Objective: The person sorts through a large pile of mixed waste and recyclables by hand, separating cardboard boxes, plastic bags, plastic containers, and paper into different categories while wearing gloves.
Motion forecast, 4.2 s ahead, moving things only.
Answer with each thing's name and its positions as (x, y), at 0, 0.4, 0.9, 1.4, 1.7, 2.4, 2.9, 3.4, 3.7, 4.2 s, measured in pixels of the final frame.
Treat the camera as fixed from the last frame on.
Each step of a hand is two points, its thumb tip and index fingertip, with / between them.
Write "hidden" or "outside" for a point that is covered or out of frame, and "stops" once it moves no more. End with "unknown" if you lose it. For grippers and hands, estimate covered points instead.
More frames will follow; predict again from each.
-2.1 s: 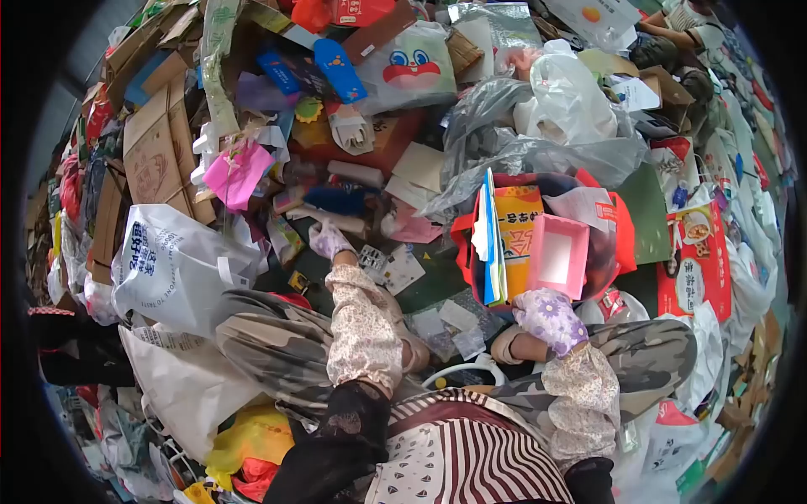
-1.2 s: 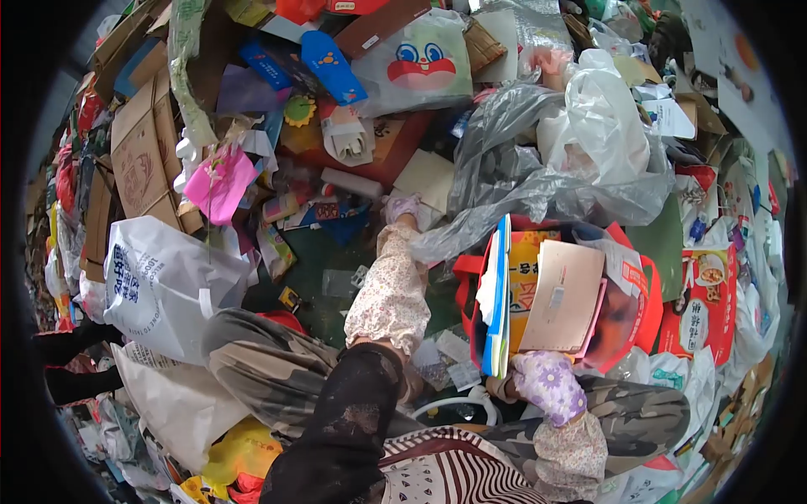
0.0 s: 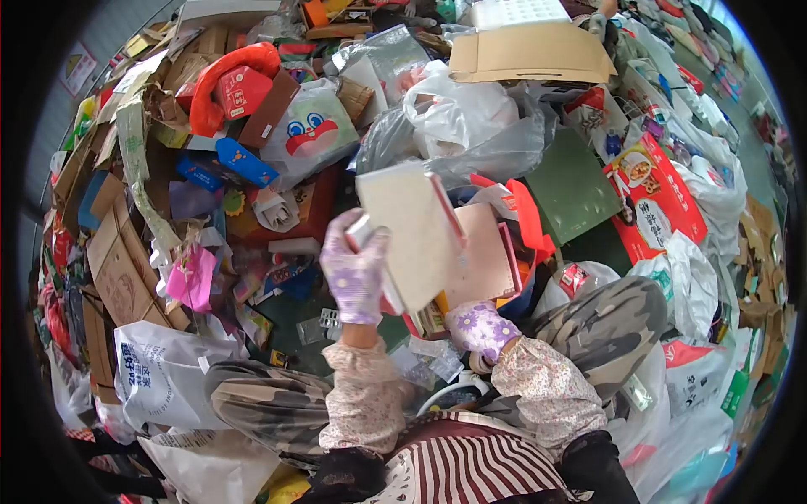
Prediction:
red and blue tote bag: (485, 252) (481, 249) (488, 246) (477, 261) (461, 264) (450, 259) (453, 262) (464, 260) (475, 254) (466, 249)
cream cardboard sheets: (410, 233) (473, 234) (485, 239) (483, 271) (443, 272) stops
dark blue flattened package: (288, 277) (288, 277) (288, 277) (288, 277) (288, 277) (245, 298) (260, 290) (467, 247) (513, 260) (508, 274)
small yellow and white carton: (253, 325) (253, 325) (253, 325) (253, 325) (253, 325) (242, 307) (302, 267) (444, 183) (480, 216) (483, 219)
gray translucent plastic bag: (435, 151) (435, 151) (435, 151) (435, 151) (400, 179) (408, 187) stops
left hand: (385, 230)/(363, 213) (452, 221)/(438, 213) (474, 260)/(451, 248) (462, 293)/(456, 281) (388, 226)/(387, 216) (256, 303)/(252, 316) (267, 293)/(268, 297) (450, 263)/(435, 249) (487, 282)/(480, 279) (488, 283)/(472, 266)
right hand: (460, 335)/(459, 331) (454, 336)/(453, 331) (465, 335)/(464, 332) (459, 292)/(459, 283) (461, 343)/(460, 329) (445, 333)/(455, 332) (443, 333)/(446, 328) (457, 338)/(456, 332) (460, 345)/(460, 338) (457, 337)/(456, 330)

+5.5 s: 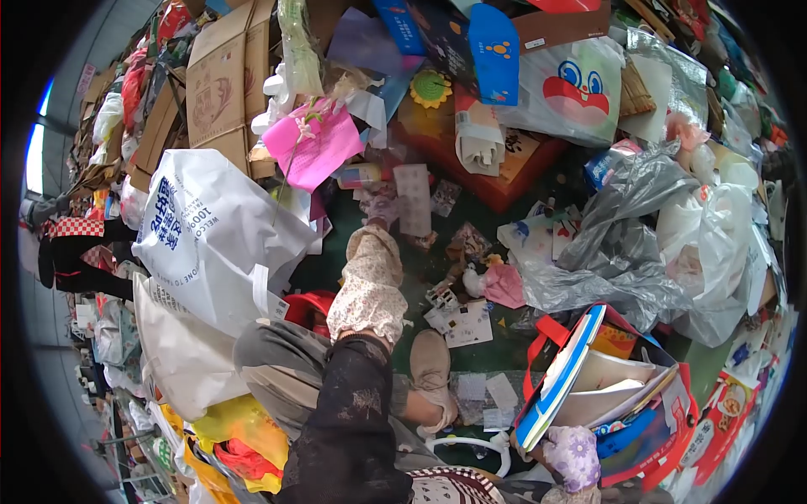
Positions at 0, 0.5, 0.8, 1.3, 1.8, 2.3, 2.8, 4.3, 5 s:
red and blue tote bag: (609, 393) (608, 387) (605, 387) (608, 394) (614, 401) (616, 415) (615, 457) stops
long white box: (412, 199) (375, 191) (376, 189) (426, 180) (506, 146) (438, 333) (557, 467) (600, 423) (521, 490)
folded red and white printed paper bundle: (479, 136) (479, 136) (479, 136) (479, 136) (467, 132) (555, 271) (606, 405) (664, 394) (643, 412)
left hand: (405, 201)/(379, 187) (365, 189)/(335, 187) (366, 183)/(349, 183) (422, 189)/(415, 178) (490, 144)/(489, 147) (447, 338)/(470, 316) (557, 461)/(566, 450) (590, 409)/(606, 379) (610, 395)/(602, 356)
right hand: (541, 444)/(542, 438) (543, 436)/(545, 425) (540, 432)/(541, 421) (536, 437)/(537, 434) (538, 447)/(541, 444) (543, 451)/(543, 444) (610, 447)/(620, 433) (641, 437)/(662, 421) (621, 442)/(639, 432)

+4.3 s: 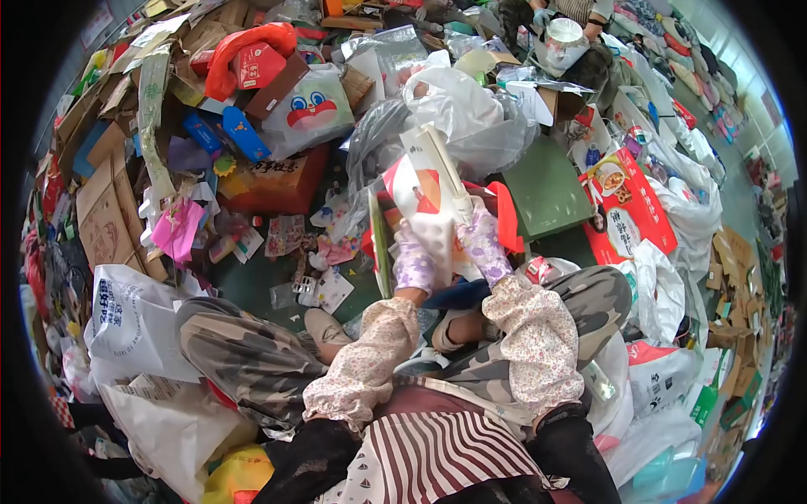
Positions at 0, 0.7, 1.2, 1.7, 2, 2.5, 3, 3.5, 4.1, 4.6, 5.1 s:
red and blue tote bag: (454, 246) (454, 246) (406, 255) (398, 255) (398, 255) (398, 255) (398, 255) (386, 254) (371, 257) (365, 233) (360, 230)
long white box: (435, 249) (365, 289) (365, 289) (365, 289) (365, 289) (365, 289) hidden hidden hidden hidden hidden
folded red and white printed paper bundle: (429, 183) (426, 200) (369, 207) (365, 242) (372, 243) (365, 230) (369, 237) (369, 237) hidden hidden hidden
white paper scraps: (391, 339) (391, 339) (391, 339) (391, 339) (391, 339) (391, 339) (391, 339) (391, 339) (391, 339) (401, 333) (451, 274)
left hand: (423, 251)/(405, 223) (395, 216)/(375, 207) (329, 237)/(328, 233) (357, 205)/(357, 200) (361, 209)/(365, 207) (352, 193)/(352, 192) (334, 164)/(323, 148) (378, 259)/(346, 229) (380, 256)/(362, 230) (365, 231)/(354, 205) (369, 233)/(357, 209)
right hand: (460, 221)/(464, 200) (462, 243)/(466, 226) (417, 258)/(416, 234) (404, 284)/(401, 269) (396, 280)/(392, 247) (379, 259)/(382, 235) (365, 265)/(386, 232) (405, 275)/(398, 261) (401, 255)/(406, 246) (408, 349)/(404, 319) (455, 268)/(456, 267)

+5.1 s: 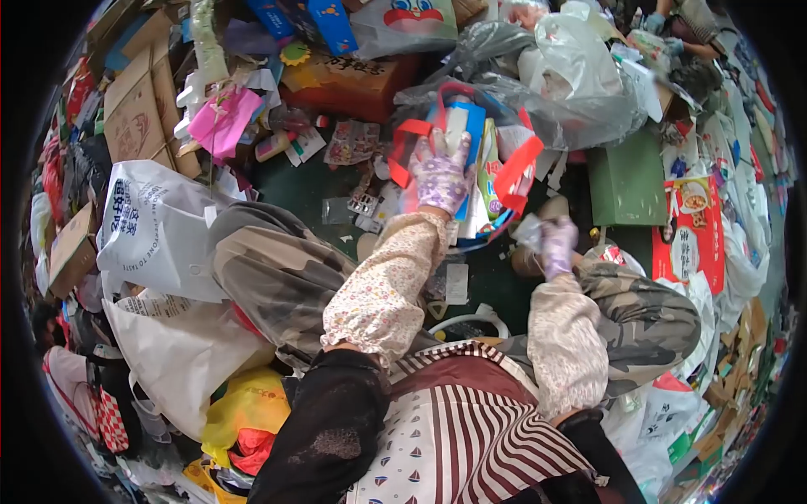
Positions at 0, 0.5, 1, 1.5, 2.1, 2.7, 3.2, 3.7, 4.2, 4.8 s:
red and blue tote bag: (469, 164) (477, 180) (445, 180) (440, 180) (447, 204) (441, 197) (437, 193) (430, 206) (425, 198) (451, 207)
white paper scraps: (532, 234) (525, 161) hidden hidden (467, 183) (467, 183) hidden hidden hidden hidden
left hand: (472, 168)/(466, 137) (473, 179)/(446, 137) (432, 177)/(384, 164) (439, 172)/(382, 165) (432, 164)/(390, 154) (432, 163)/(388, 145) (442, 192)/(393, 164) (435, 210)/(403, 181) (446, 208)/(414, 177) (272, 271)/(235, 214)
right hand: (540, 231)/(541, 230) (526, 175)/(556, 133) (487, 182)/(486, 167) (469, 138)/(479, 115) (469, 136)/(464, 135) (462, 140)/(464, 125) (462, 164)/(463, 156) (463, 183)/(463, 175) (441, 179)/(438, 179) (508, 131)/(489, 93)

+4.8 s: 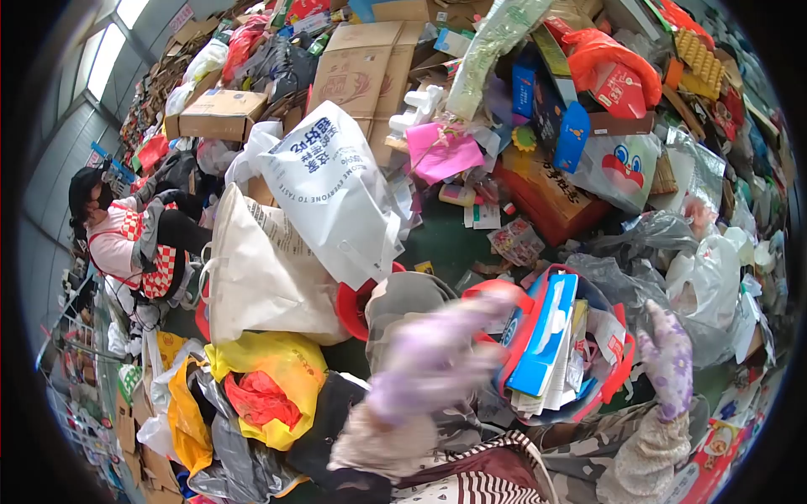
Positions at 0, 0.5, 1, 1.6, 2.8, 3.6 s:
white bag with blue lettering: (334, 189) (328, 192) (348, 155) (330, 148) (249, 174) (249, 174)
pink paper with flower sprig: (443, 151) (443, 151) (443, 151) (443, 151) (443, 151) (480, 238)
left hand: (487, 348)/(492, 297) (345, 243)/(319, 257) (306, 182)/(283, 172) (338, 168)/(330, 167) (358, 153)/(350, 149) (471, 247)/(473, 242)
right hand: (644, 338)/(651, 304) (647, 333)/(653, 306) (630, 336)/(636, 310) (631, 349)/(635, 324) (612, 308)/(612, 286) (604, 308)/(603, 285)

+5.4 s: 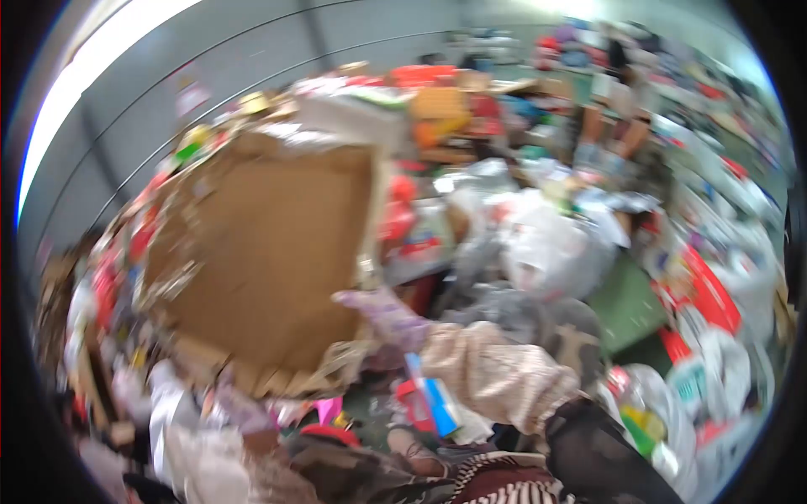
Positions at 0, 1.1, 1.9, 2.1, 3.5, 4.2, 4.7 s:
large taped cardboard tray: (265, 258) (304, 175) stops
cardboard box with yellow-green sides: (324, 219) (324, 219) (317, 217) (312, 238) (257, 273) (416, 293) (348, 245)
orange-red plastic bag with packaging: (398, 208) (398, 208) (398, 208) (398, 208) (423, 306) (424, 315) (456, 306)
left hand: (227, 368)/(241, 355) (398, 395)/(394, 368) (351, 233)/(317, 237) (313, 248)/(304, 249) (211, 354)/(207, 353) (373, 343)/(369, 313) (277, 282)/(275, 276)
right hand: (347, 294)/(353, 281) (637, 177)/(622, 173) (453, 320)/(452, 308) (454, 314)/(452, 302) (440, 300)/(442, 285) (473, 287)/(474, 284) (482, 290)/(485, 282)

